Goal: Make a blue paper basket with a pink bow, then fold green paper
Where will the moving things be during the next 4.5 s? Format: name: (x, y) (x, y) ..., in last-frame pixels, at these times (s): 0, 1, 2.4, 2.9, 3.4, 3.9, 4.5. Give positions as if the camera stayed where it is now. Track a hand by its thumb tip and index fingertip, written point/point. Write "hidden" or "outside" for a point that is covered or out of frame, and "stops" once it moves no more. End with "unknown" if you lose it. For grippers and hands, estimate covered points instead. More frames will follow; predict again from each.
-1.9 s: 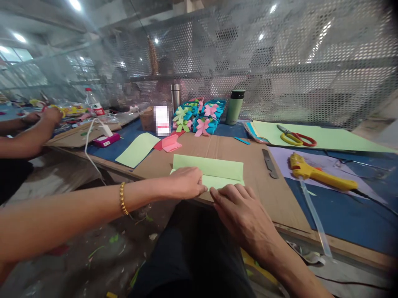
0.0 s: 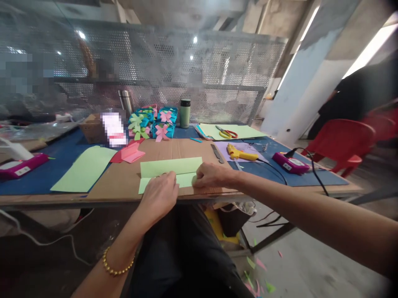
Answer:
light green creased paper sheet: (171, 175) (174, 173) (184, 186) (208, 185) (198, 184) (195, 175) (195, 165)
left hand: (174, 183)/(174, 186) (179, 181)/(179, 182) (168, 173)/(183, 161) (175, 172)/(197, 158) (175, 181)/(201, 180) (161, 178)/(170, 183) unknown
right hand: (192, 185)/(198, 183) (192, 193)/(194, 192) (201, 181)/(195, 183) (227, 178)/(217, 177) (213, 177)/(205, 176) (214, 184)/(219, 182) (215, 164)/(220, 168)

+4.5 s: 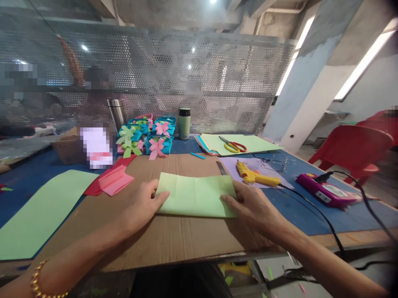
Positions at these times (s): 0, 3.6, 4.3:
light green creased paper sheet: (196, 196) (206, 192) (200, 195)
right hand: (224, 196)/(231, 202) (203, 216)/(189, 200) (200, 257)/(197, 206)

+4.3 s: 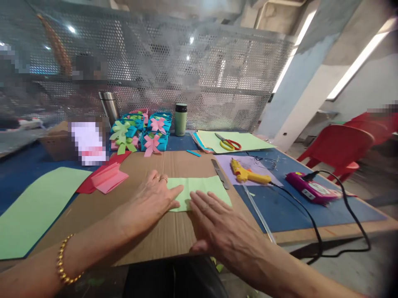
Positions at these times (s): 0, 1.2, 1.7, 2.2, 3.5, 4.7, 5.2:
light green creased paper sheet: (195, 193) (193, 191) (195, 193) (196, 195) hidden hidden (178, 195)
left hand: (177, 201)/(178, 191) (191, 206)/(183, 209) (169, 208)/(161, 212) (160, 196)/(156, 193) unknown
right hand: (193, 251)/(192, 203) (200, 248)/(193, 202) (200, 248)/(192, 201) (201, 240)/(200, 201) unknown

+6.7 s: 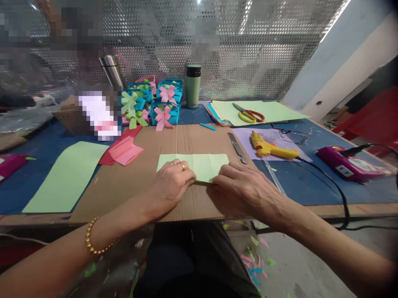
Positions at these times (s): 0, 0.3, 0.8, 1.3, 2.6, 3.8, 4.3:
left hand: (193, 179)/(193, 186) (175, 175)/(174, 183) (171, 173)/(167, 180) (170, 175)/(167, 180) (184, 196)/(212, 178) (166, 194)/(184, 178) (158, 197)/(171, 179)
right hand: (218, 184)/(220, 190) (215, 178)/(217, 184) (217, 175)/(218, 179) (218, 175)/(220, 178) (236, 178)/(229, 178) (194, 208)/(194, 184) (193, 207)/(194, 183)

